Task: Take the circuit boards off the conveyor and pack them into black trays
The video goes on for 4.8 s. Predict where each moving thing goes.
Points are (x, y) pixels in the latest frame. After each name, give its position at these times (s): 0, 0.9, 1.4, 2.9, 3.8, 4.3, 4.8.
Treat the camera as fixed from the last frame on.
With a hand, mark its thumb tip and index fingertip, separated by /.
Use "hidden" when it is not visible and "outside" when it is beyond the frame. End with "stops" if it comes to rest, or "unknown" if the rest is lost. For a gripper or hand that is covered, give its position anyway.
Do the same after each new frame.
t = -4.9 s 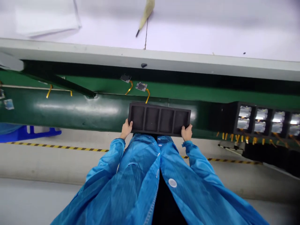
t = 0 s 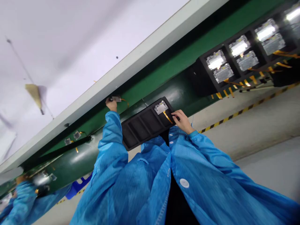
black four-slot foam tray: (147, 124) (147, 124) (147, 124) (150, 127) (125, 136) stops
circuit board with orange ribbon: (116, 99) (157, 120) (161, 116) (165, 116) stops
circuit board with orange ribbon: (77, 135) (77, 135) (77, 135) (77, 135) (83, 133) hidden hidden
left hand: (116, 98)/(114, 97) (160, 126)/(156, 125) (166, 122)/(162, 120) (128, 144)/(126, 145) (93, 133)/(89, 130) unknown
right hand: (173, 116)/(170, 115) (162, 124)/(165, 123) (166, 120)/(170, 120) (172, 112)/(173, 109) (159, 118)/(162, 115) (156, 122)/(160, 120) (156, 122)/(161, 118)

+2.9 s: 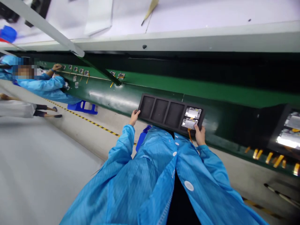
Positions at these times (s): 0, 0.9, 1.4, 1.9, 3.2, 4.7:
black four-slot foam tray: (170, 115) (149, 103) stops
circuit board with orange ribbon: (121, 76) (121, 74) hidden hidden (163, 91) (152, 106)
left hand: (140, 111)/(138, 111) (125, 82)/(124, 77) unknown
right hand: (194, 125)/(196, 125) (179, 118)/(183, 120) (174, 119)/(178, 121) (175, 118)/(180, 121) (156, 100)/(155, 101) (154, 108)/(156, 112)

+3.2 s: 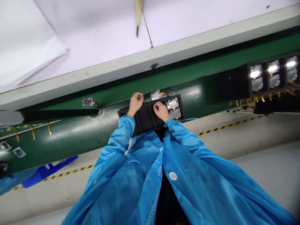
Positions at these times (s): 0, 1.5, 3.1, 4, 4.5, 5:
circuit board with orange ribbon: (156, 95) (161, 117) (159, 108) stops
circuit board with orange ribbon: (88, 101) (88, 101) (101, 98) (112, 96) (146, 111) (158, 120)
left hand: (143, 98)/(144, 97) (162, 118)/(159, 118) (104, 105)/(101, 104) (112, 95)/(110, 98) (146, 113)/(143, 114) (160, 121)/(158, 121)
right hand: (154, 107)/(153, 108) (166, 118)/(166, 119) (158, 114)/(158, 114) (157, 112)/(155, 112) (151, 111)/(153, 111) (161, 121)/(165, 124)

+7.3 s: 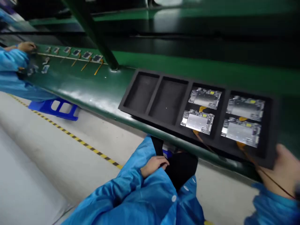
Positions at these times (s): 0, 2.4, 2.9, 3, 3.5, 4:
black four-slot foam tray: (193, 112) (187, 112) stops
circuit board with orange ribbon: (97, 58) (92, 89) (150, 124) (159, 131) (159, 143) (161, 131)
left hand: (165, 166)/(168, 167) (92, 87)/(92, 92) (148, 123)/(138, 117) (160, 135)/(145, 127) (159, 150)/(144, 138) (166, 139)/(163, 144)
right hand: (244, 148)/(267, 155) (290, 116)/(296, 121) (174, 147)/(175, 139) (175, 140)/(178, 135) (176, 142)/(178, 143) (173, 137)/(176, 138)

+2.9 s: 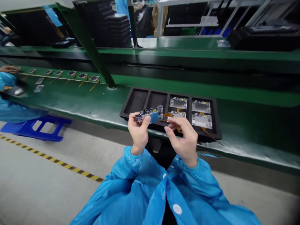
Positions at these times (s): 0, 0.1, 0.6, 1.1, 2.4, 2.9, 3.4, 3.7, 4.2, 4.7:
circuit board with orange ribbon: (150, 116) (155, 118) (157, 126) (156, 121) (160, 98) stops
left hand: (149, 115)/(140, 115) (156, 121)/(146, 120) (157, 128)/(146, 128) (160, 126)/(158, 132) (153, 113)/(153, 109) (160, 111)/(164, 107) (113, 98)/(114, 98) (117, 97)/(118, 95) unknown
right hand: (165, 127)/(165, 121) (165, 123)/(166, 120) (166, 124)/(167, 126) (164, 122)/(166, 126) (170, 123)/(168, 126) (170, 123)/(169, 126) (170, 122)/(169, 125) (170, 122)/(169, 125) (171, 123)/(169, 124) (172, 126)/(169, 126)

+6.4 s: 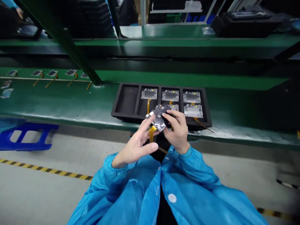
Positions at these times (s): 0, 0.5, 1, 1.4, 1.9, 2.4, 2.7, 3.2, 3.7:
circuit board with orange ribbon: (159, 117) (165, 139) (143, 136) (156, 145) (174, 139) (175, 116) (160, 104) (166, 102) (155, 104)
left hand: (158, 146)/(156, 111) (161, 143)/(157, 133) (140, 129)/(138, 131) (146, 142)/(139, 144) (153, 140)/(151, 143) (147, 118)/(142, 123) (147, 102)/(142, 108) (143, 108)/(138, 111) (141, 113)/(144, 106)
right hand: (165, 121)/(162, 113) (164, 136)/(165, 136) (158, 148)/(159, 150) (159, 136)/(160, 136) (160, 138)/(162, 140) (163, 135)/(158, 132) (192, 141)/(186, 140) (223, 114)/(219, 120) (205, 114)/(206, 118)

